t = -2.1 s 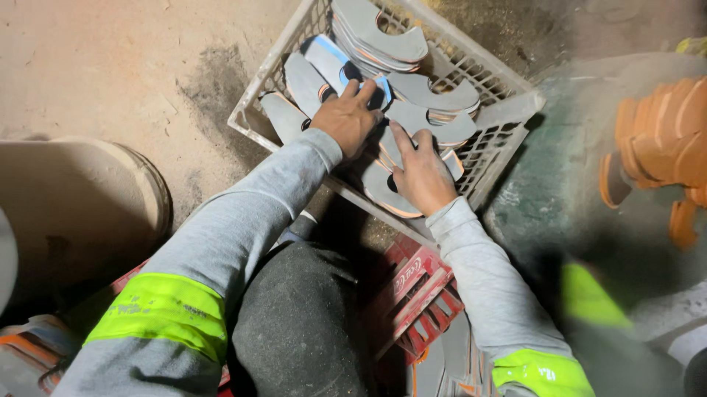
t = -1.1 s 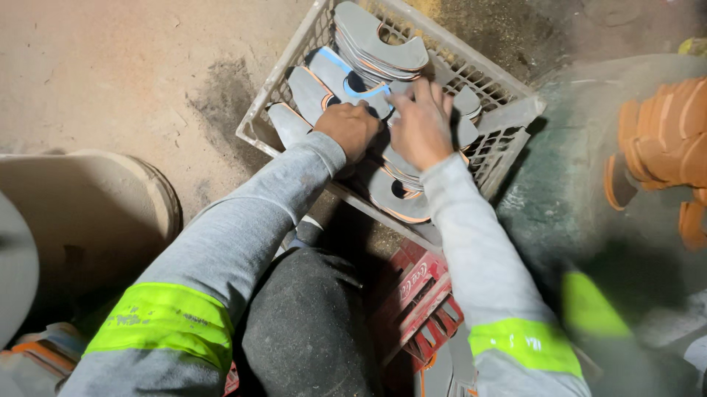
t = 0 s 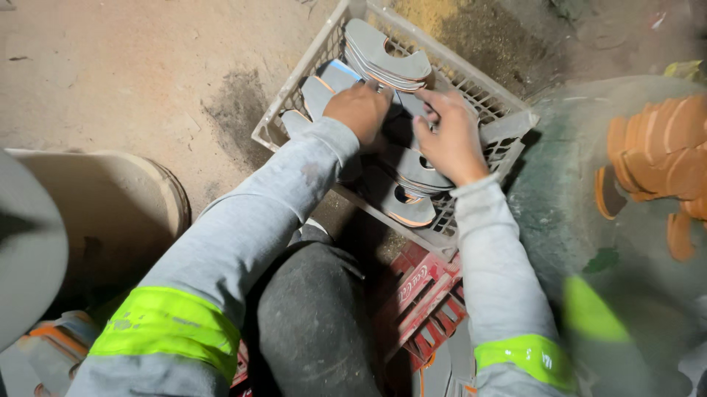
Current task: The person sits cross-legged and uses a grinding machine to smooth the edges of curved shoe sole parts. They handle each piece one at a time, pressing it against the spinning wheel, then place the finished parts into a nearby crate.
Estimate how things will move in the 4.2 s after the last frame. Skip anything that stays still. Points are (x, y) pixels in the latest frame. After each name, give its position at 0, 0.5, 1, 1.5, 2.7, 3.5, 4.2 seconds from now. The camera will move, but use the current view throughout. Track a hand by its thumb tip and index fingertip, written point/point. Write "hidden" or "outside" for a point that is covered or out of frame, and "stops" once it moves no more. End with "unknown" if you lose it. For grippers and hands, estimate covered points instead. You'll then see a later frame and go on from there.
left hand: (378, 130)/(386, 96) outside (24, 374)/(22, 368) (27, 369)/(21, 354) (96, 380)/(106, 365) outside/(102, 382) (87, 387)/(91, 368)
right hand: (420, 121)/(420, 93) (326, 385)/(332, 327) outside (105, 381)/(104, 365) (9, 377)/outside (85, 386)/(67, 360) (50, 344)/outside

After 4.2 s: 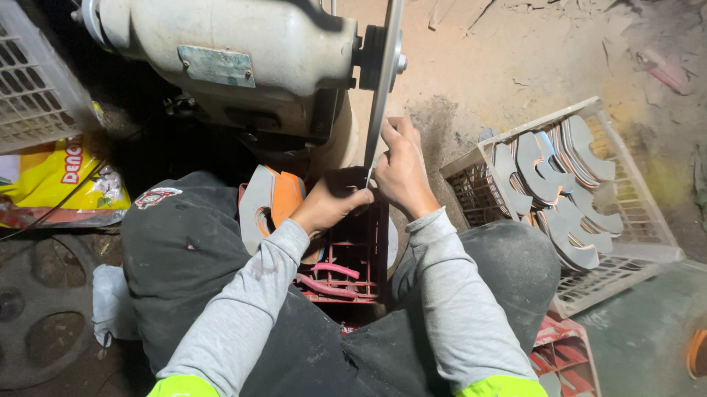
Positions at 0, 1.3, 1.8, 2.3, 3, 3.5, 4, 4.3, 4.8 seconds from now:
grey curved shoe sole piece: (371, 171) (366, 176) (379, 179) (366, 175) (378, 181) (361, 187) (369, 183) (368, 169) (380, 205)
left hand: (371, 196)/(372, 188) (368, 208)/(366, 204) (373, 230)/(368, 202) (366, 208)/(365, 203) (369, 233)/(366, 209) (371, 229)/(370, 201) (377, 220)/(382, 200) (374, 191)/(375, 181) (390, 247)/(386, 234)
right hand: (391, 155)/(376, 116) (384, 168)/(365, 134) (403, 179)/(388, 157) (377, 165)/(365, 132) (400, 187)/(387, 166) (388, 184)/(371, 148) (390, 177)/(379, 135) (390, 154)/(371, 113) (396, 237)/(391, 194)

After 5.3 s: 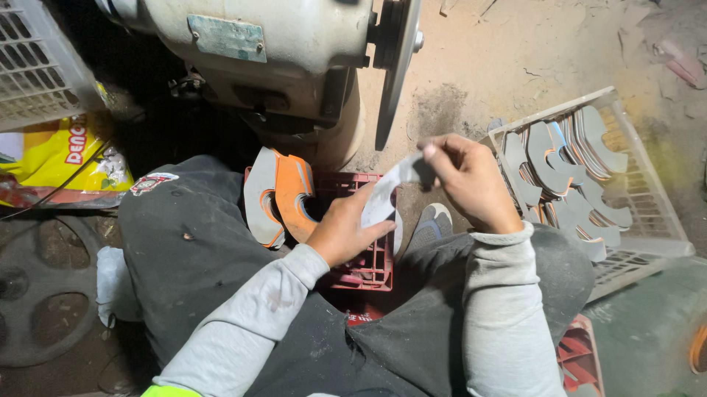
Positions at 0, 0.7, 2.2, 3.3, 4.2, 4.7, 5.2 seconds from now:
grey curved shoe sole piece: (388, 187) (373, 162) (382, 163) (374, 168) (385, 183) (388, 159) (376, 166)
left hand: (396, 223)/(385, 179) (380, 182)/(387, 175) (389, 184)/(392, 182) (382, 188)/(384, 184) (365, 203)/(345, 154) (387, 194)/(391, 172) (378, 192)/(383, 186)
right hand: (429, 153)/(422, 152) (403, 146)/(381, 120) (408, 141)/(396, 134) (399, 143)/(382, 130) (413, 188)/(410, 185) (401, 152)/(392, 129) (386, 156)/(372, 124)

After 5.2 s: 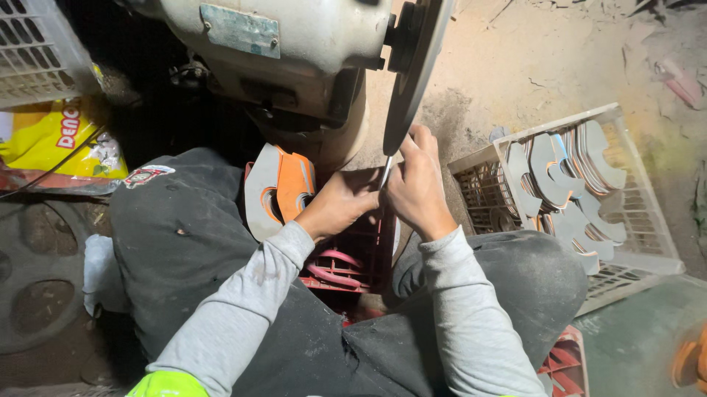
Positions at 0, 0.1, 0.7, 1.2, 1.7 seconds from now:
grey curved shoe sole piece: (387, 171) (385, 176) (393, 185) (383, 184) (374, 205)
left hand: (387, 198)/(392, 191) (385, 207)/(390, 203) (364, 229)/(366, 194) (378, 229)/(388, 198) (316, 219)/(320, 201)
right hand: (398, 162)/(385, 128) (400, 173)/(387, 137) (410, 200)/(401, 181) (403, 178)/(392, 146) (386, 209)/(385, 191)

